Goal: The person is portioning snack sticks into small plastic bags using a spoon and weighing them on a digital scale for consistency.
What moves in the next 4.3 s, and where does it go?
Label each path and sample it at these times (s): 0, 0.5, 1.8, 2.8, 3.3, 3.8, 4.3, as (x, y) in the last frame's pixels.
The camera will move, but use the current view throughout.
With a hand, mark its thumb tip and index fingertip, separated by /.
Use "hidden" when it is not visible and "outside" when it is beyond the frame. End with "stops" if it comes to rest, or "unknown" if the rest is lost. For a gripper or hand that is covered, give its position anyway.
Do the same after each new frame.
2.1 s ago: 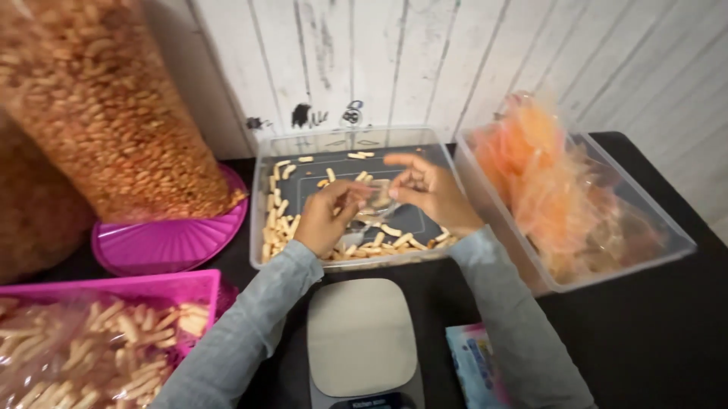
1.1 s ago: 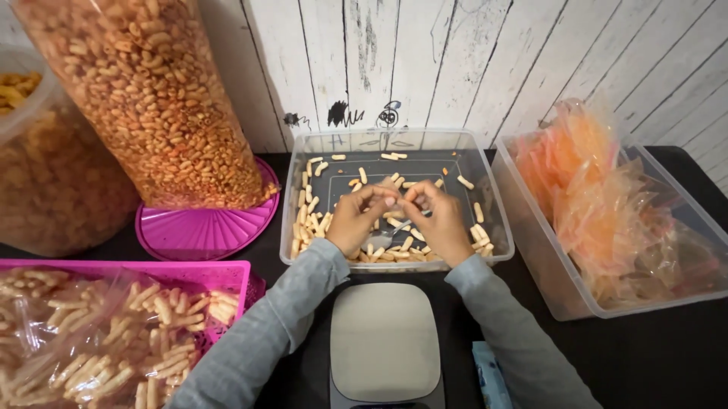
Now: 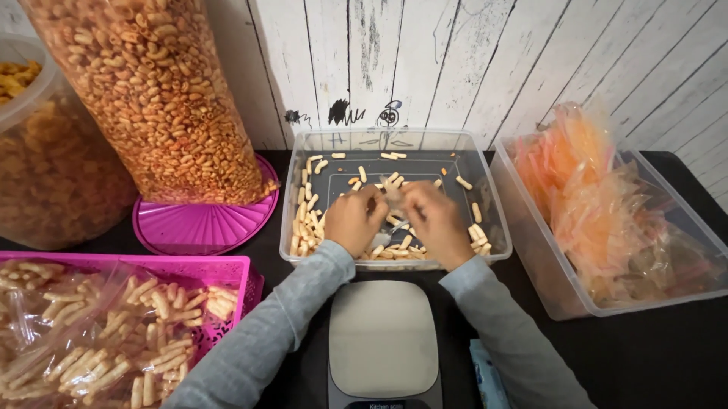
metal spoon: (389, 234) (389, 234) (389, 234) (390, 202) (409, 213) (418, 195) (427, 182)
small clear zip bag: (392, 197) (394, 193) (386, 215) (347, 185) (347, 182) (379, 208) (376, 203)
left hand: (385, 203)/(380, 206) (400, 208)/(390, 211) (392, 219)/(399, 198) (360, 199)/(355, 173) (357, 193)/(353, 170) (392, 225)/(389, 196) (388, 221)/(383, 194)
right hand: (403, 204)/(405, 212) (410, 204)/(407, 201) (390, 213)/(392, 205) (429, 186)/(420, 186) (439, 192)/(435, 186) (453, 175)/(452, 165) (470, 161)/(466, 151)

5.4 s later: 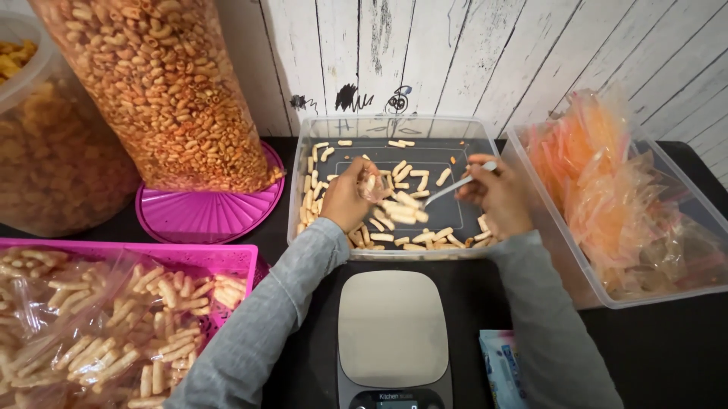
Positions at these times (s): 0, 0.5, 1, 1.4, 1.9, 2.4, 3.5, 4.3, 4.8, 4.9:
metal spoon: (438, 195) (420, 189) (425, 177) (441, 160) (426, 190) (429, 204) (441, 178) (438, 183) (415, 184) (444, 166)
small clear zip bag: (372, 187) (390, 196) (383, 198) (376, 189) (362, 185) (357, 183) (366, 199) (367, 193) (381, 201) (374, 197)
left hand: (381, 187)/(381, 179) (410, 216)/(397, 178) (408, 205)/(398, 171) (404, 191)/(396, 162) (385, 173)/(361, 140) (376, 189)/(368, 168) (377, 166)/(385, 151) (378, 205)/(381, 175) (401, 215)/(399, 180) (395, 200)/(394, 172)
right hand: (473, 168)/(471, 160) (440, 167)/(441, 153) (467, 168)/(462, 149) (501, 147)/(496, 137) (459, 172)/(448, 168) (470, 174)/(465, 167) (481, 158)/(475, 155) (492, 156)/(489, 145) (447, 180)/(449, 152) (491, 155)/(492, 138)

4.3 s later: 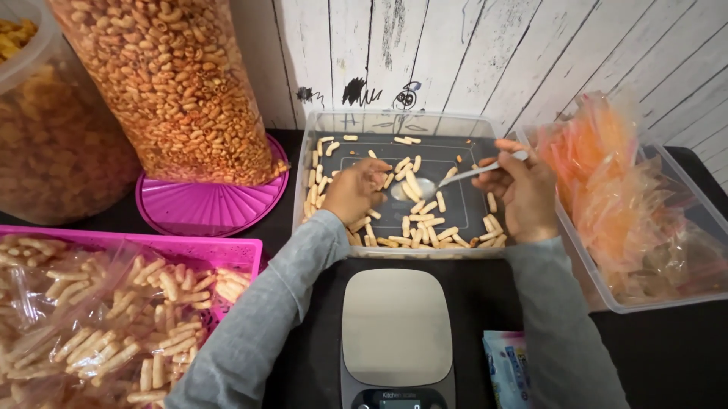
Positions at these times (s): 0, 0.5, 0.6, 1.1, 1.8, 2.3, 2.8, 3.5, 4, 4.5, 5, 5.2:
metal spoon: (446, 181) (425, 182) (457, 164) (428, 201) (409, 201) stops
small clear zip bag: (373, 189) (387, 197) (381, 193) (387, 198) (405, 291) (405, 323) (405, 323) (368, 259) outside outside hidden hidden
left hand: (385, 201)/(389, 171) (408, 212)/(407, 176) (403, 197)/(403, 169) (389, 166)/(407, 151) (399, 265)/(406, 253) (361, 269)/(362, 251) (384, 281)/(388, 261) (354, 254)/(355, 250) outside (104, 303)/(60, 267) (266, 254)/(237, 197) (354, 253)/(348, 204)
right hand: (504, 156)/(500, 144) (462, 179)/(465, 151) (508, 155)/(510, 137) (462, 181)/(472, 162) (412, 273)/(412, 263) (457, 252)/(455, 248) (467, 250)/(461, 247) (399, 228)/(400, 219) (414, 211)/(414, 208) (408, 222)/(410, 219) (416, 213)/(414, 200) (438, 219)/(436, 201)

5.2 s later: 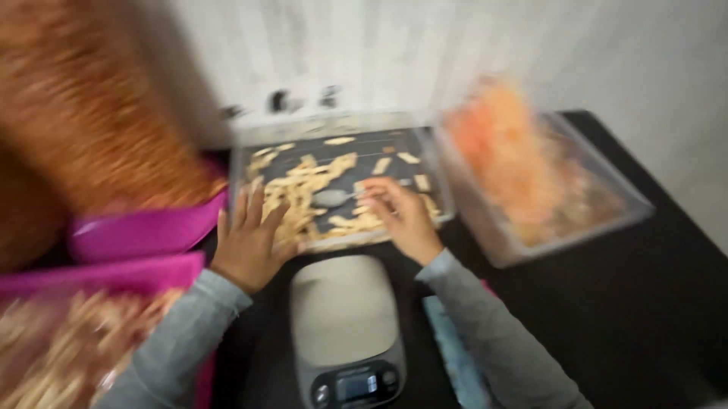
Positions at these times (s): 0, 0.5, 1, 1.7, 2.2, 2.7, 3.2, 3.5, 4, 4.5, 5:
small clear zip bag: hidden hidden (568, 172) (425, 193) (330, 182) (318, 197) (321, 178) (323, 174) (324, 189) (310, 193) (317, 199)
left hand: (300, 247)/(287, 204) (329, 239)/(320, 210) (326, 240)/(316, 217) (420, 215)/(427, 190) (320, 196)/(325, 193) (311, 206)/(310, 201) (291, 187)/(287, 182) (322, 191)/(320, 183) (314, 198)/(312, 208) (309, 196)/(306, 203) (330, 214)/(319, 170)
right hand: (368, 201)/(363, 185) (541, 188)/(549, 171) (596, 160)/(581, 158) (431, 193)/(446, 191) (539, 198)/(551, 158) (320, 206)/(312, 192) (343, 183)/(346, 182) (326, 191)/(333, 189) (334, 185)/(339, 183) (319, 206)/(316, 207) (323, 210)/(311, 198)

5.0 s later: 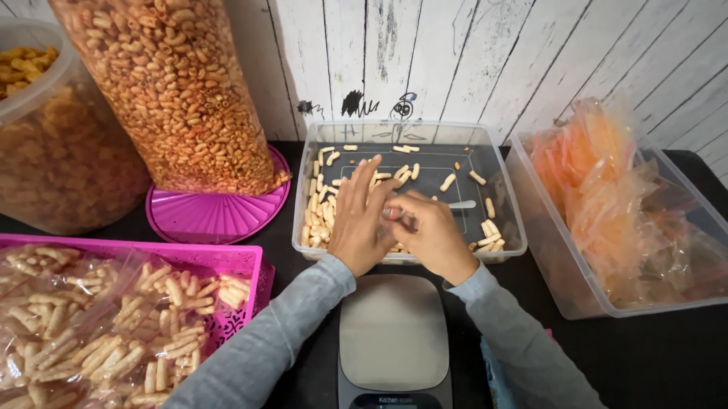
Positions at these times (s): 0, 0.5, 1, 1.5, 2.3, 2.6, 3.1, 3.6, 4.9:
metal spoon: (444, 206) (418, 207) (409, 196) (394, 222) (408, 198) (394, 204) (437, 172) (434, 215) (408, 190)
small clear zip bag: (389, 214) (373, 205) (354, 194) (348, 194) (375, 214) (377, 212) (373, 205) (363, 199) (375, 210)
left hand: (399, 230)/(397, 184) (391, 213)/(378, 193) (374, 204)/(365, 169) (352, 203)/(351, 179) (384, 224)/(381, 196) (392, 230)/(383, 186) (396, 224)/(383, 192) (380, 213)/(371, 184) (392, 223)/(381, 188)
right hand: (392, 226)/(383, 212) (443, 217)/(440, 205) (446, 181)/(444, 178) (420, 196)/(413, 188) (439, 173)/(437, 158) (402, 199)/(392, 180) (484, 158)/(480, 144) (453, 179)/(445, 182) (448, 179)/(446, 159)

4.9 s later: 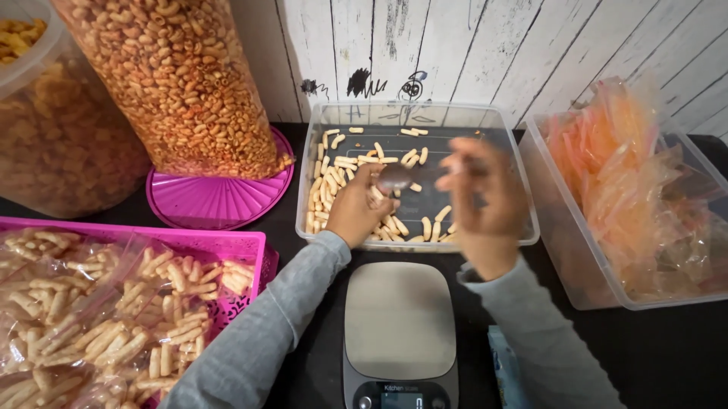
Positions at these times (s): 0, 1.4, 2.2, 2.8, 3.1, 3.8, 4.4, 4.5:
metal spoon: (417, 175) (406, 185) (410, 186) (433, 174) (437, 174) (471, 148) (410, 212) (410, 212)
small clear zip bag: (380, 195) (382, 197) (374, 196) (370, 188) (383, 185) (391, 184) (387, 196) (389, 198)
left hand: (398, 208)/(387, 172) (398, 211)/(395, 170) (371, 226)/(378, 185) (371, 196)/(373, 189) (393, 195)/(390, 194) (385, 179)/(375, 180) (384, 173)/(379, 170) (385, 174)/(380, 171)
right hand: (460, 163)/(459, 142) (428, 168)/(430, 151) (447, 164)/(448, 156) (478, 148)/(481, 140) (463, 159)/(463, 144) (546, 129)/(537, 129) (427, 178)/(426, 163) (410, 185)/(408, 169)

